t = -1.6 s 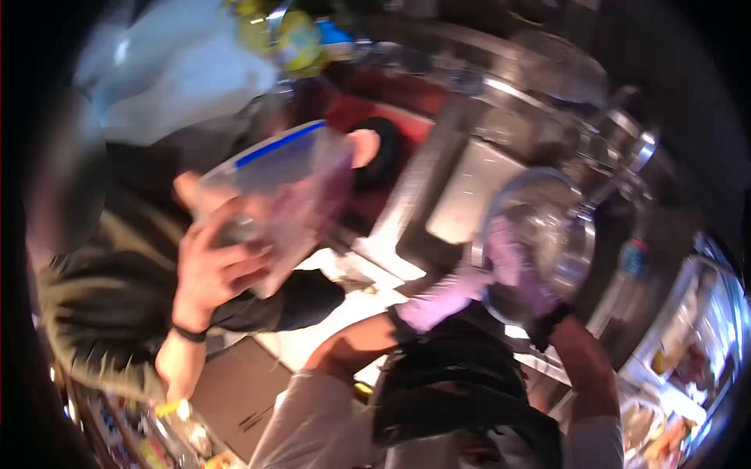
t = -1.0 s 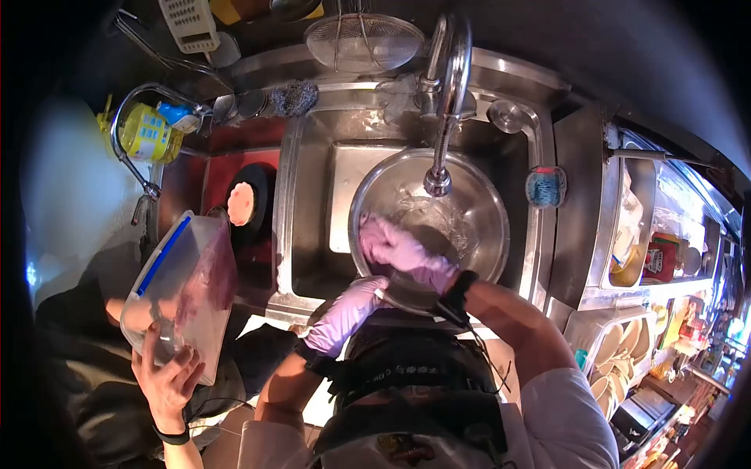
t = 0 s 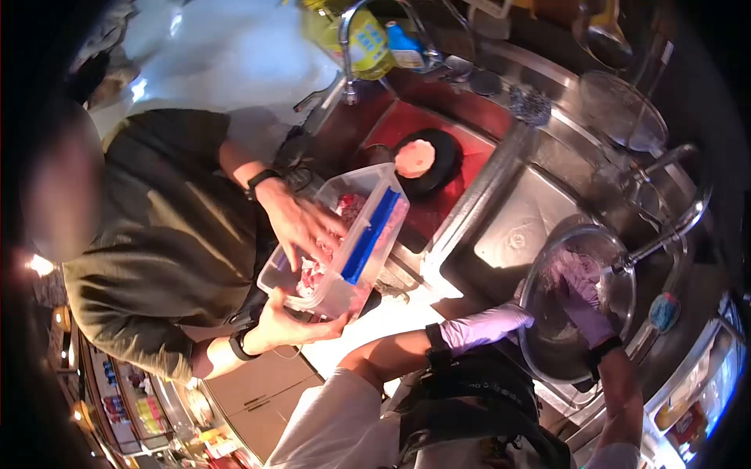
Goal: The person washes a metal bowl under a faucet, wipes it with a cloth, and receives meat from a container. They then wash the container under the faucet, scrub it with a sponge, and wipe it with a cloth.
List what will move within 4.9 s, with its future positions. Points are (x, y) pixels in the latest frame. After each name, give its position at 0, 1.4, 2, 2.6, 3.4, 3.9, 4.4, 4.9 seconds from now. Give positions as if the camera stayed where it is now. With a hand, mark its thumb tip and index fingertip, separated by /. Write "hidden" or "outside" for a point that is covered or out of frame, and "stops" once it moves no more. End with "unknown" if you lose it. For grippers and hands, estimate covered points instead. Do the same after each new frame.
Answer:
stainless steel bowl: (577, 303) (568, 295) (569, 278) (557, 276) (557, 278) (581, 285) (578, 290) (565, 290)
pink cloth: (568, 265) (597, 248) (579, 264) (566, 320) (605, 307) (623, 317) (620, 268) (617, 268)
left hand: (529, 324)/(535, 305) (522, 322)/(524, 315) (523, 311)/(521, 302) (504, 307)/(508, 293) (503, 281)/(507, 277) (569, 348)/(577, 328) (569, 284)/(573, 261) (559, 281)/(565, 264)
right hand: (561, 287)/(560, 267) (594, 254)/(607, 225) (575, 268)/(589, 255) (565, 329)/(564, 315) (604, 311)/(611, 301) (626, 300)/(630, 288) (604, 308)/(620, 293) (617, 261)/(616, 256)

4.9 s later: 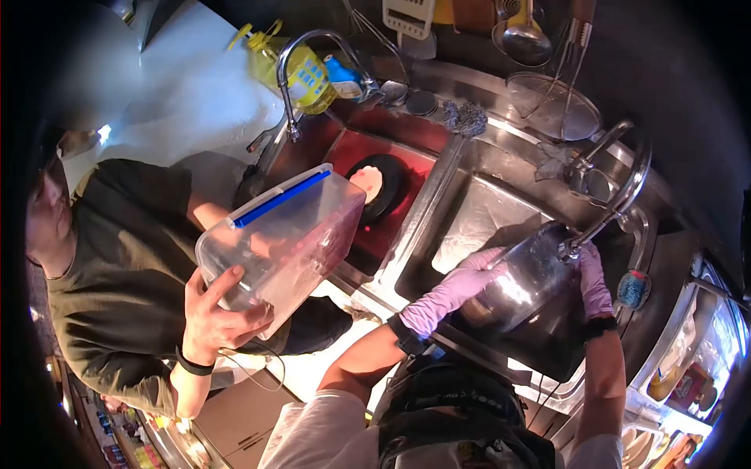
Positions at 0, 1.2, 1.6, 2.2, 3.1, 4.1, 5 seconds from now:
stainless steel bowl: (522, 279) (532, 262) (521, 261) (528, 259) (527, 241) (509, 250) (524, 264)
pink cloth: (577, 249) (542, 245) (538, 276) (542, 268) (554, 292) (546, 293) (558, 312)
left hand: (508, 267)/(513, 250) (508, 243)/(536, 251) (502, 241)/(520, 246) (508, 248)/(521, 252) (494, 206)/(503, 209) (460, 227)/(473, 227) (499, 321)/(511, 311)
right hand: (577, 242)/(575, 237) (522, 272)/(525, 258) (537, 328)/(535, 322) (516, 290)/(525, 264) (545, 307)/(547, 301) (564, 272)/(548, 264) (558, 290)/(564, 283)

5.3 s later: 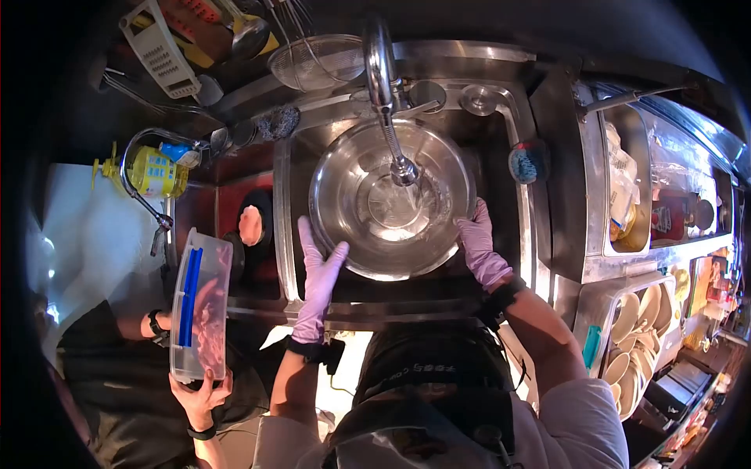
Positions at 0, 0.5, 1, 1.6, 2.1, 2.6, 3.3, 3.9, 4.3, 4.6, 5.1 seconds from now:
stainless steel bowl: (392, 199) (395, 194) (413, 207) (419, 213) (396, 207) (390, 202) (392, 221) (384, 216) (372, 208) (348, 205) (288, 191)
pink cloth: (472, 223) (478, 195) (413, 211) (311, 228) (405, 250) (400, 226) (415, 207) (401, 233) (374, 246) (316, 253) hidden
left hand: (349, 248)/(308, 218) (374, 248)/(379, 246) (386, 261)/(388, 253) (381, 263)/(384, 257) (360, 265)/(365, 253) (360, 260)/(350, 241) (359, 276)/(355, 259) (353, 273)/(336, 247) (343, 268)/(321, 243) (327, 283)/(295, 247) (283, 301)/(229, 260)
right hand: (455, 219)/(462, 198) (484, 169)/(482, 155) (427, 188)/(442, 167) (343, 242)/(334, 224) (422, 255)/(417, 253) (395, 248)/(394, 212) (407, 215)/(399, 198) (399, 239)/(400, 208) (368, 257)/(369, 232) (318, 238)/(310, 236) (252, 246)/(246, 236)

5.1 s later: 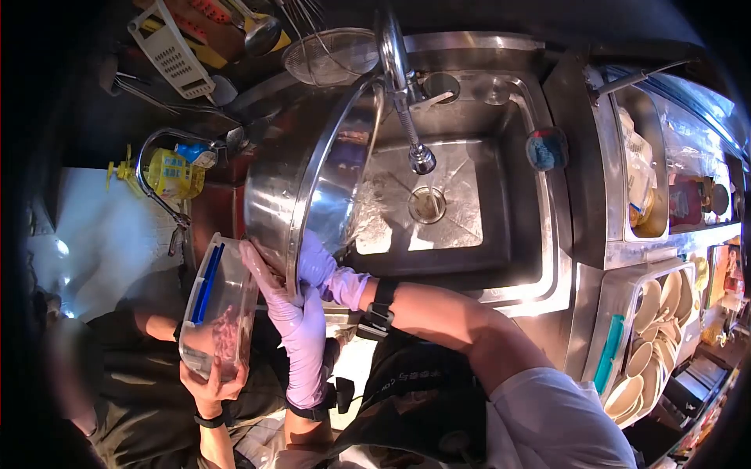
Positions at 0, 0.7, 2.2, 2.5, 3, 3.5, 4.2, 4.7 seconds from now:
stainless steel bowl: (307, 182) (265, 183) (279, 205) (297, 249) (298, 251) (359, 274) (281, 272) (322, 283)
pink cloth: hidden hidden (265, 290) (330, 237) (307, 316) (248, 297) (366, 388) (333, 351)
left hand: (304, 292)/(248, 250) (274, 310)/(201, 276) (291, 319)/(242, 292) (303, 342)/(278, 319) (303, 336)/(284, 315) (337, 341)/(338, 331) (311, 348)/(281, 332) (338, 355)/(301, 329)
right hand: (272, 238)/(265, 229) (208, 271)/(202, 257) (259, 289)/(262, 286) (342, 248)/(335, 238) (342, 304)/(311, 303) (283, 286)/(261, 295) (373, 347)/(364, 336) (375, 320)/(349, 283)

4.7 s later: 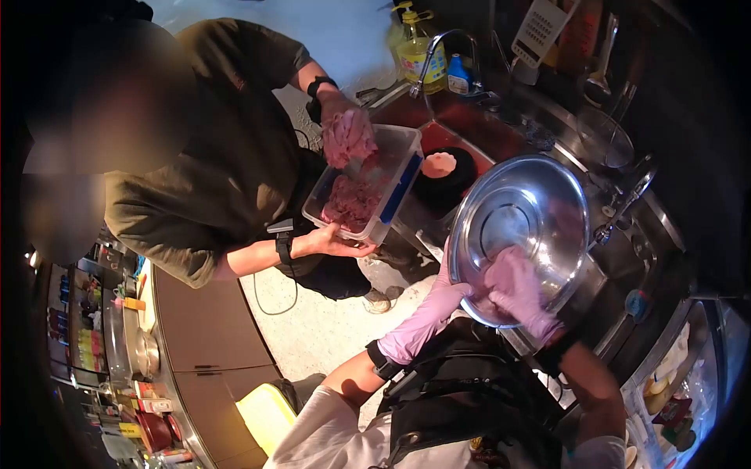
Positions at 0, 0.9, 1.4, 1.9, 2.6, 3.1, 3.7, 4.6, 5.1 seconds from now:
stainless steel bowl: (519, 239) (468, 230) stops
pink cloth: (505, 279) (578, 304) (599, 356) (586, 367) stops
left hand: (470, 288)/(460, 248) (425, 274)/(428, 269) (425, 274)/(428, 275) (423, 274)/(427, 276) (419, 273)/(421, 273) stops
right hand: (498, 294)/(512, 257) (582, 317)/(577, 300) (596, 359)/(600, 353) (591, 362)/(601, 351) (625, 222)/(627, 220) (567, 309)/(564, 304) (534, 357)/(535, 346) stops

